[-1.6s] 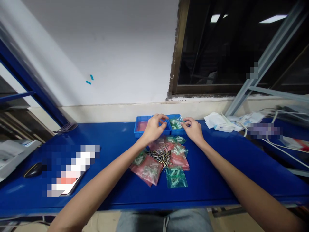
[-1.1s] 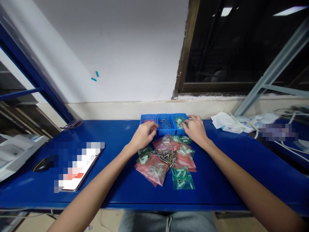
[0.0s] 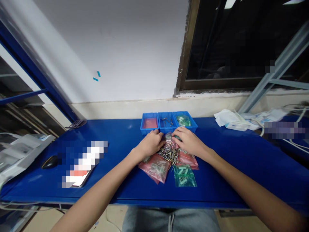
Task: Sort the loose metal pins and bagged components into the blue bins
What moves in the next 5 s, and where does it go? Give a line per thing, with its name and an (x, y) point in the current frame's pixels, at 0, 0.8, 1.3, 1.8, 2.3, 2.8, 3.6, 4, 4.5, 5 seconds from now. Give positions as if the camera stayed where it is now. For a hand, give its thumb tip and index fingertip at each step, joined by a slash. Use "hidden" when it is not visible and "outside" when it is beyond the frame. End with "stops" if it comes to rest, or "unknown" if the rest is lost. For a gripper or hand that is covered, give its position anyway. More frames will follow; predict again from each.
pink bag of components: (168, 139) (168, 137) (168, 135) (171, 128) (167, 130) (169, 126) (172, 124) (172, 131) (177, 133) (175, 132)
left hand: (164, 141)/(164, 136) (162, 141)/(162, 137) (165, 133)/(164, 128) (169, 139)/(170, 123) (164, 127)/(163, 128) (161, 126)/(161, 119) (165, 130)/(168, 129) (169, 131)/(168, 126) (175, 144)/(173, 144) (168, 131)/(166, 133)
right hand: (173, 137)/(173, 139) (174, 135)/(172, 134) (174, 132)/(176, 134) (178, 125)/(179, 124) (180, 122)/(172, 128) (174, 130)/(172, 127) (179, 124)/(174, 126) (175, 127)/(176, 122) (177, 126)/(177, 126) (178, 125)/(179, 121)

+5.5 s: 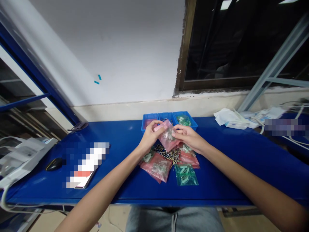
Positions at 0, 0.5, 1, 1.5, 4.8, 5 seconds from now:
pink bag of components: (168, 135) (168, 122) (151, 120) (150, 123) stops
left hand: (167, 127)/(165, 124) (163, 127)/(159, 118) (144, 124)/(147, 121) (146, 124)/(149, 124) (162, 132)/(164, 131) (163, 133)/(165, 131)
right hand: (171, 134)/(172, 133) (171, 125)/(173, 125) (154, 121)/(155, 110) (155, 126)/(154, 124) (190, 156)/(182, 156) (176, 136)/(181, 141)

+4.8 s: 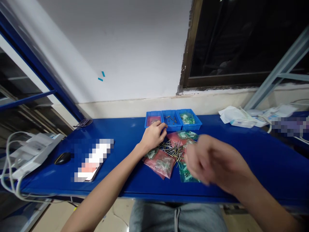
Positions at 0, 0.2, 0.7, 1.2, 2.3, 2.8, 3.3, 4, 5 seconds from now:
small green bag of components: (185, 135) (185, 135) (185, 135) (184, 136) (179, 131) (178, 129) (178, 129) (176, 126) (178, 124)
left hand: (165, 129)/(167, 128) (166, 130)/(168, 129) (169, 136)/(169, 137) (169, 135)/(170, 134) (172, 136)/(175, 128) (171, 131)/(174, 125) (170, 134)/(175, 125) (171, 131)/(173, 122) (171, 134)/(177, 128)
right hand: (196, 154)/(188, 153) (180, 134)/(185, 138) (186, 130)/(187, 135) (184, 139)/(180, 134) (182, 125)/(180, 124) (177, 131)/(177, 132) (177, 129)/(180, 134) (180, 128)/(177, 128) (181, 125)/(181, 127)

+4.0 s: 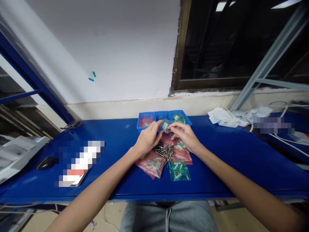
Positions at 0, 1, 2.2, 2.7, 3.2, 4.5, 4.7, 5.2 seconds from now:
small green bag of components: (166, 126) (168, 124) (176, 118) stops
left hand: (162, 131)/(164, 122) (162, 134)/(168, 129) (150, 126)/(154, 126) (152, 131)/(155, 130) (154, 131)/(158, 125) (152, 131)/(155, 127) stops
right hand: (170, 128)/(168, 129) (172, 125)/(172, 127) (172, 132)/(171, 135) (177, 134)/(174, 135) (179, 135)/(175, 136) (179, 135)/(176, 137) (177, 135)/(177, 137) (181, 138)/(175, 136)

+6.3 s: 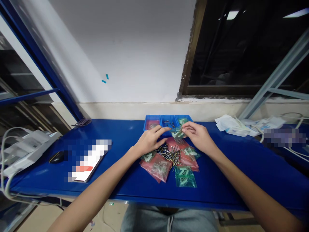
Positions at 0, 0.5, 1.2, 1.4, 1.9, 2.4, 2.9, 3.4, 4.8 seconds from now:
small green bag of components: (178, 133) (174, 136) (171, 135) (174, 133) (171, 136) (170, 134) (170, 131) (182, 124) (185, 124)
left hand: (166, 138)/(170, 129) (166, 138)/(168, 133) (165, 136)/(167, 132) (163, 135)/(168, 131) (164, 136)/(167, 133) (165, 135)/(167, 130) (168, 138)/(171, 126) (179, 129)/(182, 124) (161, 130)/(165, 127)
right hand: (182, 129)/(182, 130) (178, 133)/(177, 129) (174, 136)/(172, 137) (175, 134)/(175, 131) (175, 133)/(173, 127) (172, 138)/(170, 140) (172, 139)/(170, 136) (188, 124)/(189, 118) (192, 126)/(189, 123)

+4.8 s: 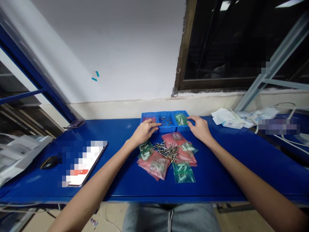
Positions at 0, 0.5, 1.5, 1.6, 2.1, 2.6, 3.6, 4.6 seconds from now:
left hand: (158, 127)/(162, 124) (159, 128)/(162, 127) (165, 143)/(163, 143) (165, 143)/(163, 143) (164, 139)/(164, 141) (165, 131)/(165, 133) (164, 135)/(166, 133) (165, 137)/(165, 135)
right hand: (189, 121)/(186, 119) (189, 122)/(186, 119) (170, 139)/(168, 141) (170, 139)/(169, 142) (170, 138)/(169, 141) (168, 138)/(167, 140) (170, 134)/(169, 138) (171, 136)/(171, 140)

